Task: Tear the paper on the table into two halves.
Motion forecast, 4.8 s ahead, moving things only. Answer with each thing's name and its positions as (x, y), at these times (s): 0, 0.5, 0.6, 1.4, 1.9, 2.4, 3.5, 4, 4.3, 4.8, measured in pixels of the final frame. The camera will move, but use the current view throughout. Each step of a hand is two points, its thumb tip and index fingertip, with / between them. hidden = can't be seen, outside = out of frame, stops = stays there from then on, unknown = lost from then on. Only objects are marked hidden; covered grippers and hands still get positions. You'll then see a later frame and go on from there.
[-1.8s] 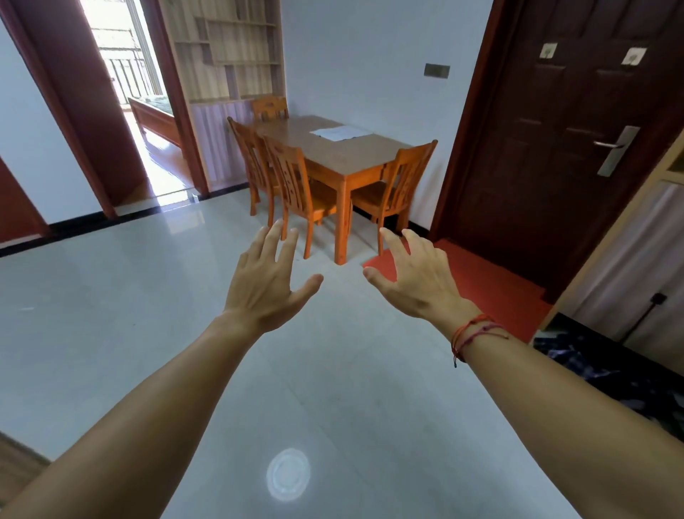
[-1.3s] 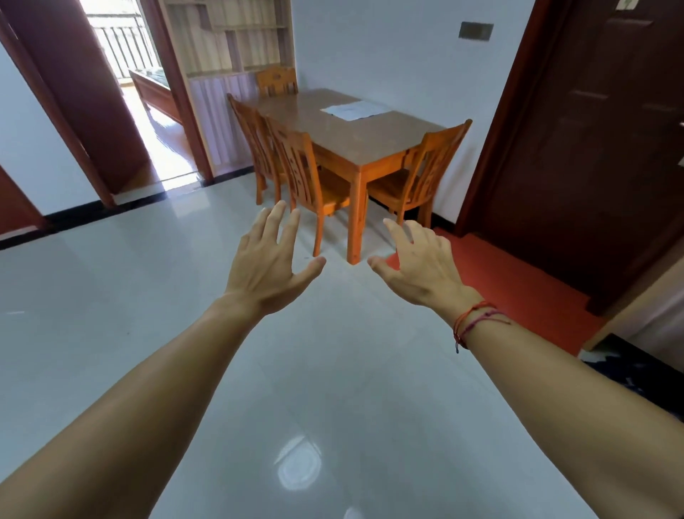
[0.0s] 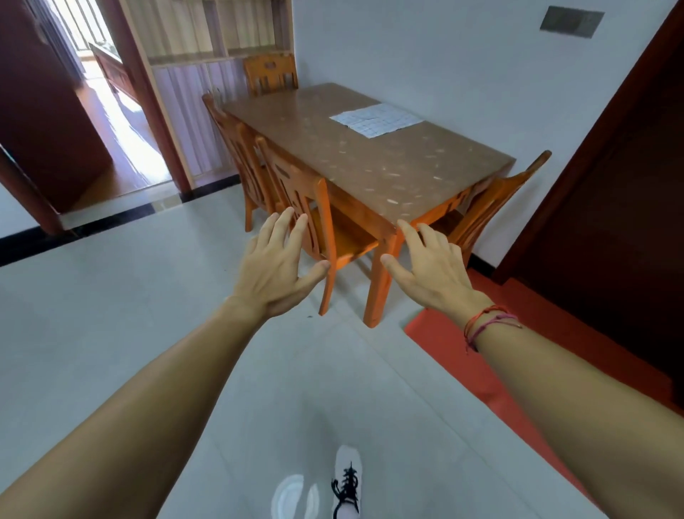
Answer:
left hand: (328, 258)/(300, 214) (323, 167)/(302, 138) (324, 157)/(304, 130) (331, 110)/(325, 96) (350, 108)/(344, 99) (359, 108)/(355, 99) (366, 131)/(363, 123) (362, 127)/(362, 133) (362, 124)/(362, 127) (363, 112)/(362, 116)
right hand: (385, 251)/(402, 219) (370, 171)/(381, 150) (367, 161)/(377, 142) (357, 121)/(369, 109) (371, 116)/(380, 109) (375, 110)/(384, 107) (370, 131)/(379, 124) (368, 133)/(374, 128) (361, 134)/(374, 124) (375, 127)/(374, 127)

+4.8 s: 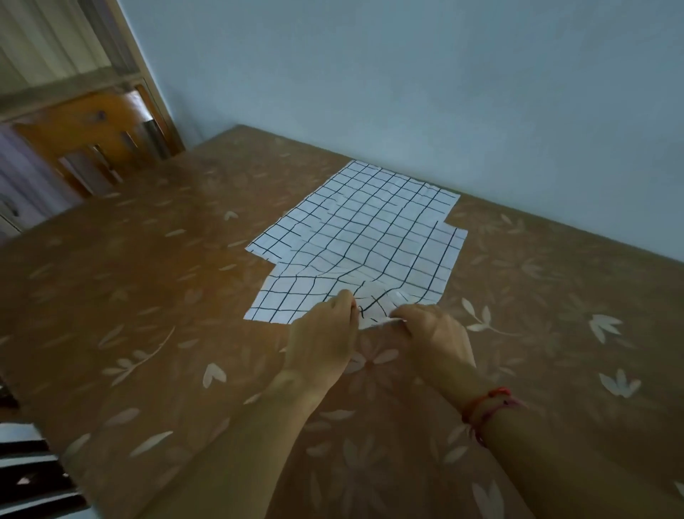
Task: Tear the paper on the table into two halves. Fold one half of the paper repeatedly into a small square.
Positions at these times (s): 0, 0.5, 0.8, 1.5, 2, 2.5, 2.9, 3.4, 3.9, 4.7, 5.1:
white grid-patterned sheet: (366, 262) (435, 342) (469, 405) outside outside outside outside outside outside outside outside
left hand: (352, 300)/(350, 309) (331, 406)/(347, 376) (322, 513)/outside outside outside (477, 514)/(474, 466) outside outside outside outside outside
right hand: (396, 324)/(392, 317) (530, 459)/(499, 423) outside outside outside outside outside outside outside outside outside

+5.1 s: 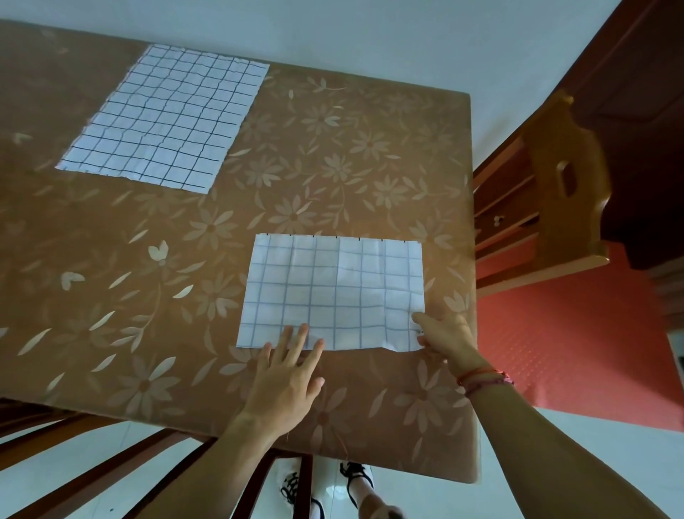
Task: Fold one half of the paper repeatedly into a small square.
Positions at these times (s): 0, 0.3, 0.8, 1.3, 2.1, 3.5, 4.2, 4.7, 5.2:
white grid-patterned sheet: (335, 292) (336, 291) (329, 297) (321, 300) (320, 346) (307, 316) stops
left hand: (318, 379)/(317, 341) (317, 378)/(317, 341) (351, 373)/(337, 329) (340, 355)/(340, 320) (263, 404)/(286, 374) (242, 331)/(243, 351) (252, 349)/(243, 322) (276, 374)/(277, 349) (297, 406)/(286, 364)
right hand: (415, 315)/(415, 331) (411, 308)/(418, 325) (398, 332)/(397, 335) (400, 378)/(382, 331) (414, 368)/(394, 379) (364, 333)/(366, 324) (368, 329)/(375, 318) (366, 330)/(372, 312) (289, 418)/(298, 369)

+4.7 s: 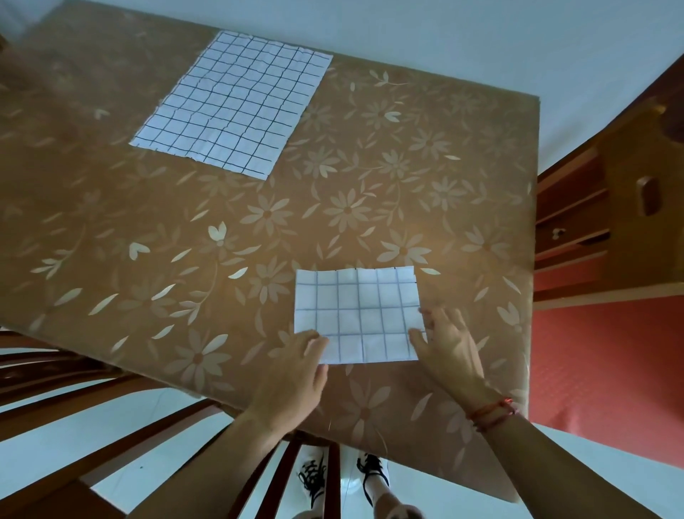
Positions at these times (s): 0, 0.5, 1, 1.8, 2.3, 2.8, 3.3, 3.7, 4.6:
white grid-patterned sheet: (359, 316) (359, 314) (358, 316) (360, 315) (359, 315) (357, 315) (359, 314) (366, 324) (364, 357)
left hand: (324, 364)/(327, 339) (342, 398)/(334, 355) (315, 410)/(304, 367) (351, 377)/(347, 343) (347, 381)/(345, 348) (347, 379)/(345, 347) (347, 379)/(345, 346) (344, 378)/(341, 339) (324, 407)/(337, 370)
right hand: (416, 331)/(423, 314) (334, 409)/(343, 361) (389, 403)/(414, 365) (426, 319)/(424, 325) (428, 311)/(434, 317) (412, 314)/(419, 327) (401, 300)/(407, 300) (406, 332)/(409, 324) (414, 380)/(405, 355)

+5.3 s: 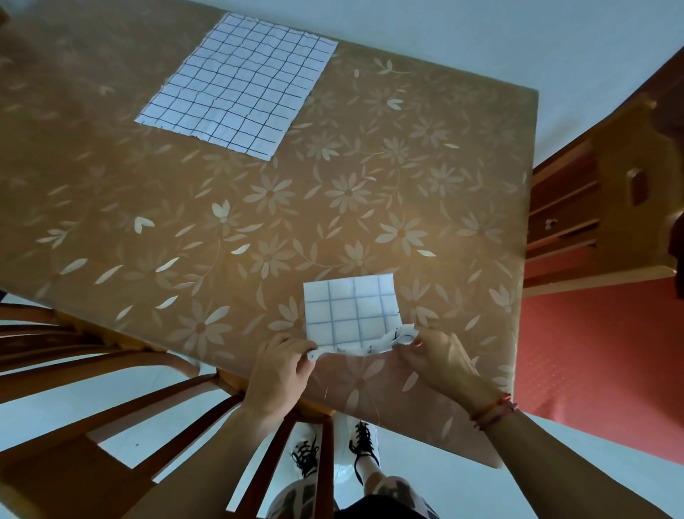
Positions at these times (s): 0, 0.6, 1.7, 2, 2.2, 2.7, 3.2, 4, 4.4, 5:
white grid-patterned sheet: (353, 318) (352, 307) (349, 302) (357, 303) (352, 303) (357, 303) (354, 303) (356, 304) (367, 300) (369, 323)
left hand: (314, 360)/(316, 353) (304, 322)/(302, 312) (317, 312)/(318, 287) (323, 313)/(320, 285) (323, 316)/(317, 287) (325, 315)/(318, 284) (332, 333)/(334, 325) (328, 338)/(334, 318) (344, 353)/(342, 317) (337, 352)/(340, 343)
right hand: (402, 345)/(394, 343) (391, 305)/(405, 322) (356, 317)/(361, 290) (334, 316)/(340, 292) (341, 323)/(353, 292) (396, 324)/(400, 294) (382, 275)/(370, 273) (380, 280)/(380, 284) (394, 309)/(391, 306) (409, 348)/(389, 331)

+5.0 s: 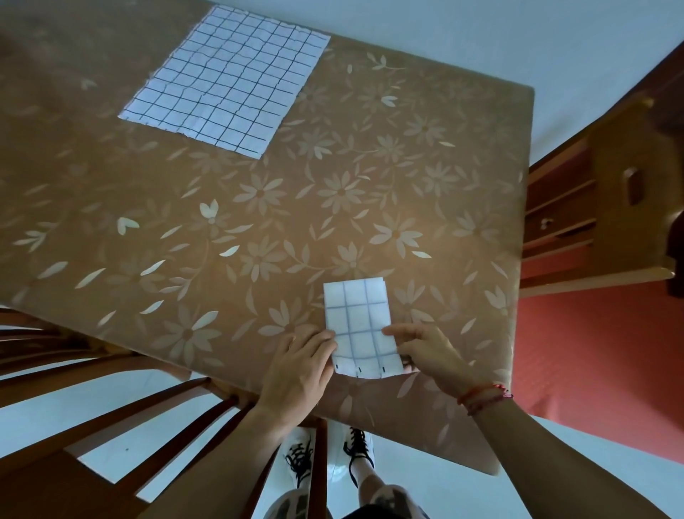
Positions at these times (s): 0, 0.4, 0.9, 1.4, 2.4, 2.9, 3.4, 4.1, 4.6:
white grid-patterned sheet: (362, 327) (357, 317) (357, 309) (358, 307) (349, 309) (358, 308) (358, 312) (399, 288) (458, 285)
left hand: (330, 357)/(332, 348) (329, 341)/(329, 339) (322, 316)/(324, 319) (326, 319)/(331, 302) (328, 328)/(329, 292) (329, 316)/(334, 288) (325, 307)/(334, 283) (371, 283)/(369, 269) (417, 277)/(420, 271)
right hand: (404, 353)/(384, 334) (392, 345)/(382, 334) (384, 318)/(388, 329) (384, 313)/(386, 316) (353, 317)/(361, 289) (381, 321)/(391, 292) (385, 321)/(393, 276) (434, 299)/(435, 303) (492, 299)/(492, 313)

